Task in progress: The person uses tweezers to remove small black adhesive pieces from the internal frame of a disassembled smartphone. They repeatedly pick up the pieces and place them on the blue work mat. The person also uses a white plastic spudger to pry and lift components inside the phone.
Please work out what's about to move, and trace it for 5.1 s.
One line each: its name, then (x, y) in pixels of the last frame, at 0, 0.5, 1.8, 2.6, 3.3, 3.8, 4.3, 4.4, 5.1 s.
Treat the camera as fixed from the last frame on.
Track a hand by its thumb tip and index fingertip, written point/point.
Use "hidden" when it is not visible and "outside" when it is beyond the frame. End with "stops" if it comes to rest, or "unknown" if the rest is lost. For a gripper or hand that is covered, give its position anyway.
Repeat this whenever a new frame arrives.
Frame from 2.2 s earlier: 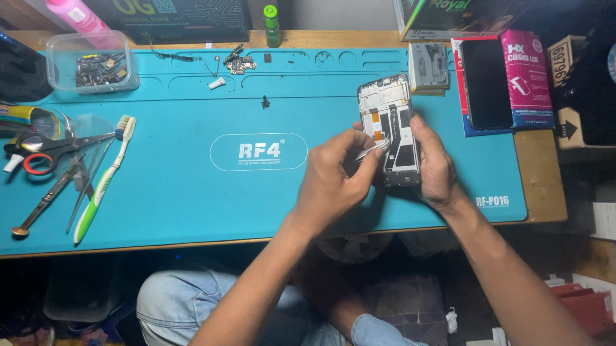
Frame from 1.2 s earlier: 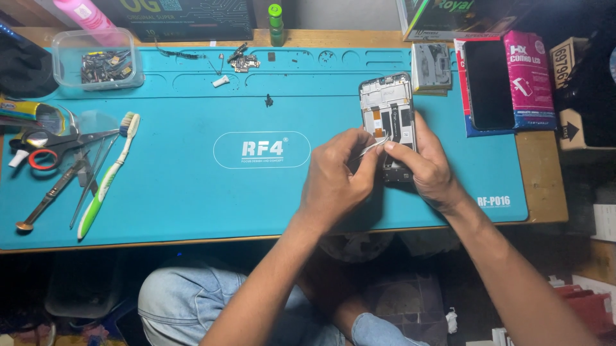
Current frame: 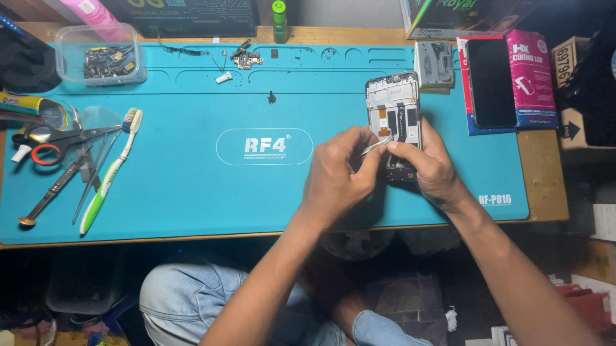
disassembled smartphone frame: (395, 127) (396, 128) (397, 135) (397, 137) (402, 141) (406, 144) (407, 143) (405, 143) (399, 145)
curved metal tweezers: (373, 146) (371, 144) (236, 148) stops
left hand: (382, 147)/(376, 149) (382, 148)/(376, 149) (389, 146)/(390, 133) (389, 143)/(387, 139) (392, 143)/(393, 138) (391, 145)/(395, 144) (401, 145)/(400, 135) (399, 143)/(395, 140) (385, 138)/(383, 140)
right hand: (388, 141)/(385, 120) (388, 137)/(382, 126) (418, 123)/(393, 103) (412, 123)/(391, 84) (421, 124)/(399, 79) (425, 127)/(405, 79) (425, 131)/(405, 78) (424, 131)/(404, 78) (416, 126)/(398, 81)

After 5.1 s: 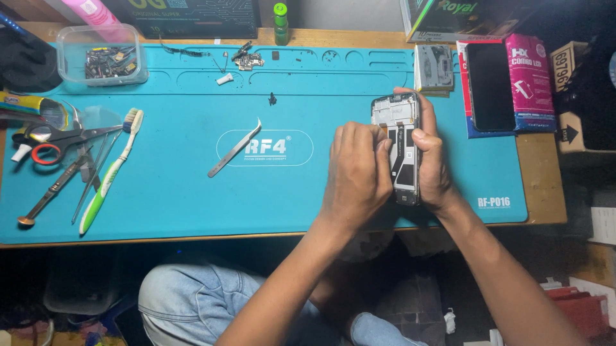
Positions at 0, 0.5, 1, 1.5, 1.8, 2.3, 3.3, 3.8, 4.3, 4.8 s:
disassembled smartphone frame: (398, 148) (418, 157) (413, 157) (407, 154) (405, 153) (405, 153) (404, 154) (401, 157) (412, 166) (414, 164)
left hand: (384, 141)/(382, 143) (391, 136)/(389, 136) (407, 152)/(405, 149) (398, 148)/(397, 147) (393, 145)/(391, 143) (388, 142)/(388, 141) (393, 145)/(392, 144) (376, 136)/(377, 137) (300, 97)/(297, 95) (268, 100)/(275, 102)
right hand: (415, 129)/(397, 84) (442, 133)/(424, 93) (436, 138)/(420, 93) (426, 133)/(408, 92) (421, 132)/(403, 92) (424, 130)/(404, 91) (423, 131)/(405, 93) (414, 138)/(389, 99) (430, 149)/(408, 106) (433, 149)/(409, 105)

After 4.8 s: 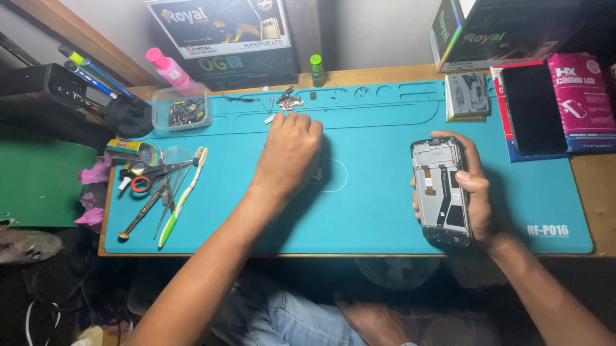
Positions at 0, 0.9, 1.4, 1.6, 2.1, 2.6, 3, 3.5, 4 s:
disassembled smartphone frame: (441, 190) (439, 190) (434, 178) (436, 169) (433, 151) (420, 143) (410, 131) (396, 134) (395, 136)
curved metal tweezers: (273, 181) (273, 181) (274, 174) (288, 171) (401, 183) (406, 179) (400, 161) (387, 169) (383, 170)
left hand: (305, 135)/(310, 137) (273, 144)/(271, 142) (290, 168)/(280, 162) (297, 167)/(294, 166) (411, 188)/(409, 180) (410, 185)/(407, 179) (402, 161)/(397, 160) (390, 171)/(387, 169) (391, 172)/(387, 168)
right hand: (457, 176)/(434, 134) (454, 173)/(433, 137) (453, 162)/(428, 126) (461, 150)/(427, 134) (447, 178)/(439, 125) (417, 181)/(429, 124) (413, 175)/(429, 117) (405, 174)/(409, 121) (404, 171)/(406, 120)

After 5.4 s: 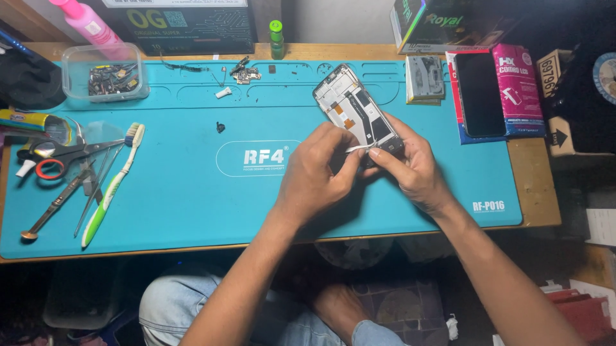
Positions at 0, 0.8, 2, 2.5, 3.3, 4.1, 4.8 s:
disassembled smartphone frame: (358, 116) (355, 128) (350, 130) stops
curved metal tweezers: (355, 148) (354, 151) (340, 144) (352, 150) stops
right hand: (366, 152)/(363, 109) (364, 153)/(353, 144) (363, 152)/(356, 153) stops

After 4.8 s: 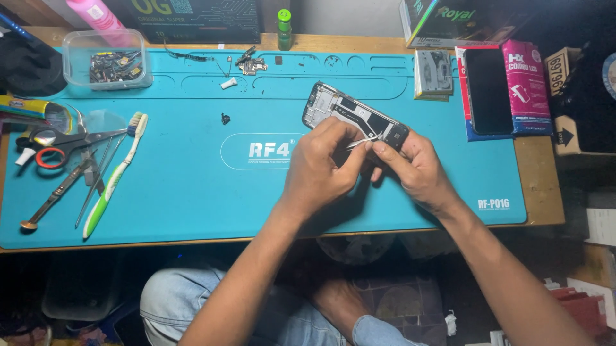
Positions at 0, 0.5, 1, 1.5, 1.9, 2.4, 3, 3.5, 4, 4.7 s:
disassembled smartphone frame: (356, 121) (356, 122) (355, 123) (357, 122) (356, 123) (356, 123) (356, 122) (355, 135) stops
curved metal tweezers: (357, 143) (357, 143) (352, 141) (354, 144) (354, 141) (354, 144) (355, 141) (267, 159) (252, 167) (252, 167)
left hand: (367, 143)/(360, 143) (367, 143)/(360, 142) (364, 140)/(357, 142) (366, 145)/(359, 144) (365, 142)/(357, 142) (364, 144)/(358, 144) (362, 142)/(357, 143) (273, 157)/(274, 152) (375, 153)/(375, 140) (368, 149)/(368, 139)
right hand: (371, 143)/(363, 148) (371, 142)/(365, 148) (371, 142)/(364, 155) (371, 142)/(365, 148) (371, 141)/(367, 150) (368, 136)/(361, 141) (371, 142)/(366, 147) (370, 153)/(372, 113) (368, 171)/(371, 115) (369, 168)/(370, 118)

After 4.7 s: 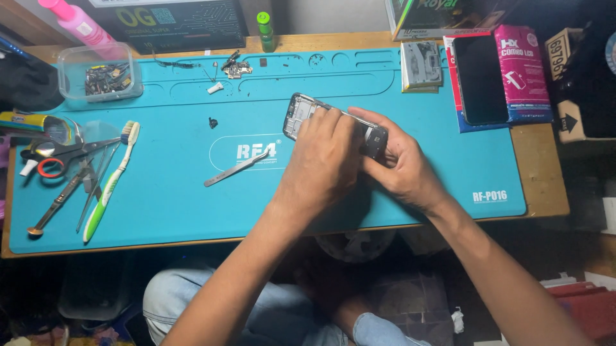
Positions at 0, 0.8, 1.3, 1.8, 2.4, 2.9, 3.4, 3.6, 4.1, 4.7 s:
disassembled smartphone frame: (336, 130) (342, 131) (341, 132) (342, 131) (385, 142) (385, 139) (379, 121) (383, 123) (379, 125) (375, 126)
left hand: (352, 146)/(351, 137) (352, 151)/(355, 139) (361, 156)/(362, 145) (359, 147)/(358, 142) (403, 167)/(403, 157) (395, 154)/(397, 149) (387, 151)/(391, 150) (385, 156)/(395, 142) (389, 161)/(394, 154) (384, 146)/(387, 145)
right hand: (354, 165)/(353, 115) (353, 174)/(353, 112) (355, 177)/(343, 122) (357, 170)/(343, 119) (382, 114)/(354, 95) (379, 106)/(356, 85) (385, 88)/(365, 57) (391, 89)/(369, 57) (385, 95)/(365, 62) (380, 97)/(359, 69)

